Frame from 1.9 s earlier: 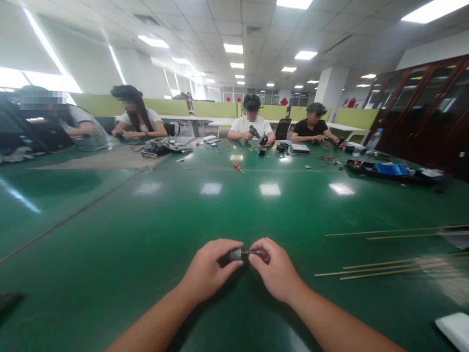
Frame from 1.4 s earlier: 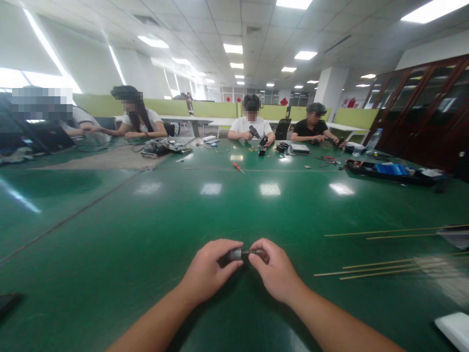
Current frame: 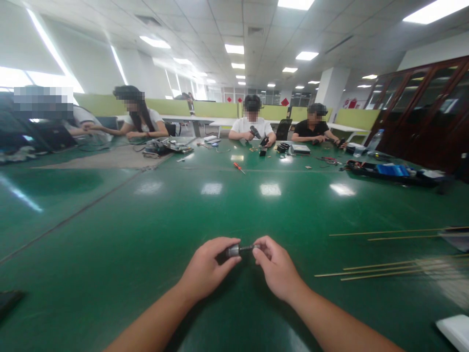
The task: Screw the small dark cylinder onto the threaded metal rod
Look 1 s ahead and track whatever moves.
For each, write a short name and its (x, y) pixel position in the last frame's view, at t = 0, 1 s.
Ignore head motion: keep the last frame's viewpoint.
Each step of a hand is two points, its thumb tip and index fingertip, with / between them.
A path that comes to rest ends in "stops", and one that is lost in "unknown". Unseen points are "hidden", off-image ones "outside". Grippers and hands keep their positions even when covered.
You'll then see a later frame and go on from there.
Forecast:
left hand: (237, 258)/(239, 244) (231, 251)/(234, 238)

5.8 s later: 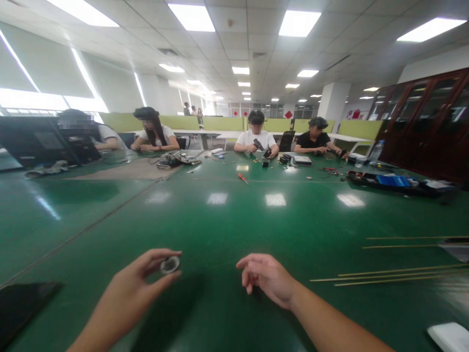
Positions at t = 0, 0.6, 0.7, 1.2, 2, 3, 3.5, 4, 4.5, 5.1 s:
dark metal cylinder with threaded rod: hidden (231, 258) (233, 261) stops
right hand: (248, 265)/(239, 267) (251, 272)/(250, 246) (251, 273)/(248, 251) (249, 273)/(245, 260) (246, 268)/(244, 269) stops

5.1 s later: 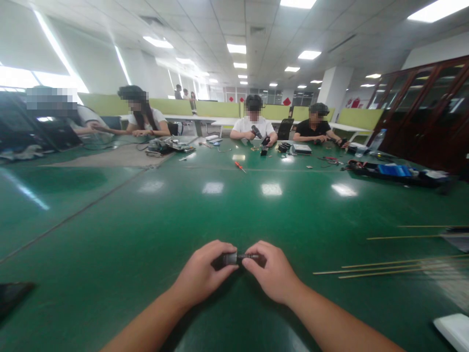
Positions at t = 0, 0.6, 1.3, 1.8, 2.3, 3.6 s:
dark metal cylinder with threaded rod: (231, 258) (230, 258) (230, 258) (229, 257) (228, 256) (225, 250)
left hand: (233, 264)/(235, 254) (233, 265)/(235, 253) (232, 264)/(234, 254) (231, 264)/(233, 253) (230, 262)/(232, 252) (228, 257)/(228, 244)
right hand: (247, 261)/(246, 262) (247, 260)/(246, 262) (248, 259)/(246, 260) (248, 259)/(247, 259) (249, 258)/(248, 259) (253, 250)/(253, 254)

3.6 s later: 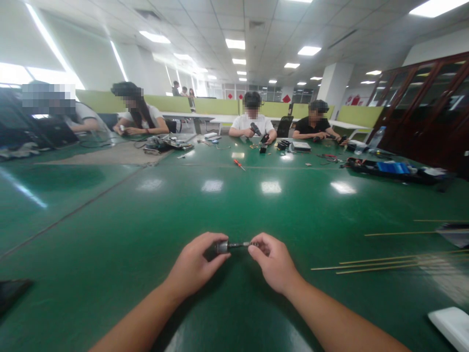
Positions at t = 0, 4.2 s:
right hand: (251, 247)/(251, 250) (239, 268)/(237, 261)

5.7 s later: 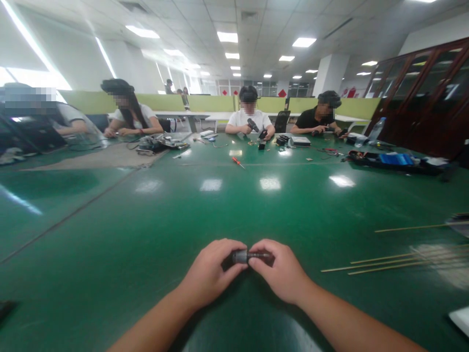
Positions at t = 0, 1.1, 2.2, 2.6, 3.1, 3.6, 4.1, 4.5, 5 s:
dark metal cylinder with threaded rod: (240, 256) (239, 256) (238, 255) (237, 254) (237, 254) (236, 253) (235, 252) (234, 251) (233, 247)
left hand: (244, 264)/(244, 251) (241, 264)/(243, 252) (239, 262)/(242, 249) (239, 262)/(241, 249) (240, 261)/(242, 249) (239, 260)/(241, 247) (239, 259)/(239, 245) (237, 258)/(238, 244) (234, 254)/(237, 241)
right hand: (253, 262)/(249, 258) (254, 261)/(251, 258) (255, 259)/(252, 257) (255, 258)/(252, 255) (255, 257)/(253, 254) (255, 254)/(254, 252) (256, 252)/(256, 250) stops

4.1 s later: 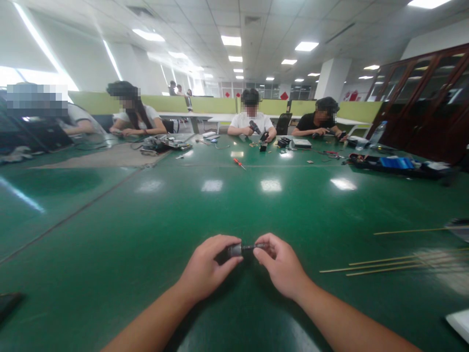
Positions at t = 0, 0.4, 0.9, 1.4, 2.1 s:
left hand: (239, 258)/(240, 244) (237, 257)/(238, 243) (234, 253)/(237, 240) stops

